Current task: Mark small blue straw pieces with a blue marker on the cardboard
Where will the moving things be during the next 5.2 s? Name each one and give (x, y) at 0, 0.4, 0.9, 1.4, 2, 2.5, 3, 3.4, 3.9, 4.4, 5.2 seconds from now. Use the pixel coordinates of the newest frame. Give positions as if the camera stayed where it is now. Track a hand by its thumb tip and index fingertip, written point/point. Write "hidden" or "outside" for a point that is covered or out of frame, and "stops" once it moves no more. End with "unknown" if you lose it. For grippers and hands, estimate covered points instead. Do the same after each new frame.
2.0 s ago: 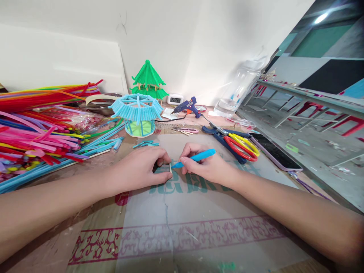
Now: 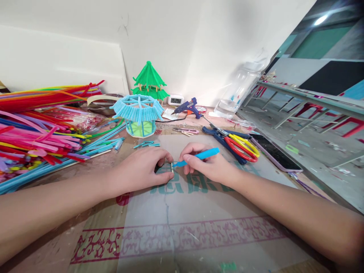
right hand: (182, 156)/(182, 163) (179, 161)/(187, 158) (176, 158)/(185, 158) (178, 159)/(186, 158) (177, 163)/(186, 161) (177, 163)/(187, 162) (179, 164)/(181, 162) (179, 165)/(184, 166) (179, 164)/(185, 165) (180, 163)/(185, 164) (180, 160)/(184, 160)

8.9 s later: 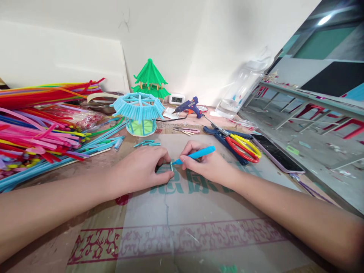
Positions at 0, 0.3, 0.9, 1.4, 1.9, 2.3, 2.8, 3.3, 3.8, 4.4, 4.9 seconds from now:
blue marker: (194, 155) (198, 154) (203, 152) (201, 147) (194, 153) (193, 153) (194, 155) (194, 153) (194, 155) (193, 156) (197, 148)
small pale blue straw piece: (172, 167) (172, 166) (171, 165) (171, 166) (172, 166) (172, 166) (172, 167) (171, 167) (171, 167) (172, 167) (171, 159)
left hand: (173, 173)/(165, 166) (172, 173)/(167, 165) (170, 172)/(167, 164) (167, 169)/(170, 169) (166, 173)/(167, 175) (167, 173)/(166, 176) (167, 173)/(168, 175) (166, 173)/(166, 176) (166, 173)/(165, 178) (166, 173)/(164, 177) (170, 174)/(171, 159)
right hand: (178, 161)/(184, 160) (182, 154)/(184, 157) (187, 149)/(188, 153) (183, 150)/(187, 150) (179, 156)/(183, 157) (178, 157)/(183, 157) (178, 160)/(184, 160) (180, 158)/(185, 158) (178, 160)/(183, 159) (179, 160)/(183, 160) (187, 146)/(189, 149)

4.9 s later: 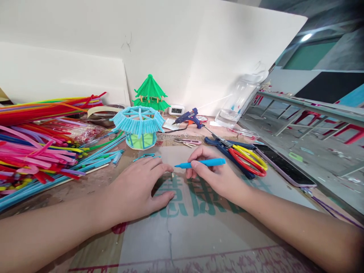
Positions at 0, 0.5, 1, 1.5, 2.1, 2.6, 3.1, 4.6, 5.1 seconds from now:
blue marker: (200, 164) (200, 165) (198, 168) (197, 169) (195, 171) (194, 170) (196, 169) (194, 171) (193, 173)
small pale blue straw piece: (173, 175) (172, 175) (172, 176) (170, 177) (170, 177) (170, 177) (172, 176) (169, 182) (171, 184)
left hand: (171, 192)/(172, 175) (173, 187)/(169, 170) (172, 183)/(170, 171) (171, 183)/(168, 175) (170, 183)/(166, 175) (171, 184)/(166, 175) (167, 169)/(172, 166) (168, 174)/(172, 175) (166, 175)/(170, 177)
right hand: (189, 161)/(192, 165) (188, 162)/(191, 166) (185, 167)/(188, 169) (185, 169)/(188, 173) (183, 171)/(185, 175) (182, 171)/(185, 174) (184, 168)/(182, 173) (181, 171)/(186, 173) (182, 173)/(186, 176)

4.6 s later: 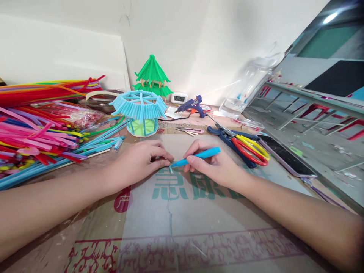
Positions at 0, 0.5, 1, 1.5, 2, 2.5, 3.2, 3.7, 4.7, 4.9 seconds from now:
blue marker: (196, 158) (196, 159) (198, 161) (197, 159) (198, 160) (197, 159) (197, 158) (197, 159) (203, 162) (200, 161)
right hand: (184, 157)/(188, 159) (184, 159)/(187, 162) (184, 160)/(191, 164) (185, 156)/(190, 161) (185, 158)/(191, 162) (186, 156)/(190, 160) (185, 156)/(190, 160) (184, 157)/(190, 160) (182, 164)/(193, 160) (184, 164)/(183, 165)

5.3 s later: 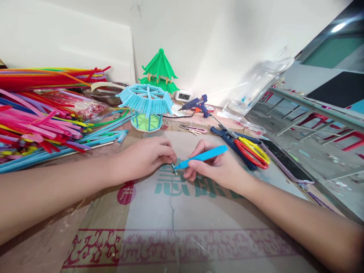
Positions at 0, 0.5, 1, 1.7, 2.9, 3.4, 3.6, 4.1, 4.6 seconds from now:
right hand: (187, 162)/(196, 160) (185, 161)/(191, 163) (183, 163)/(191, 165) (184, 162)/(190, 165) (183, 164)/(192, 166) (184, 165)/(193, 167) (183, 166)/(191, 165) (183, 166)/(192, 165) (184, 162)/(193, 162)

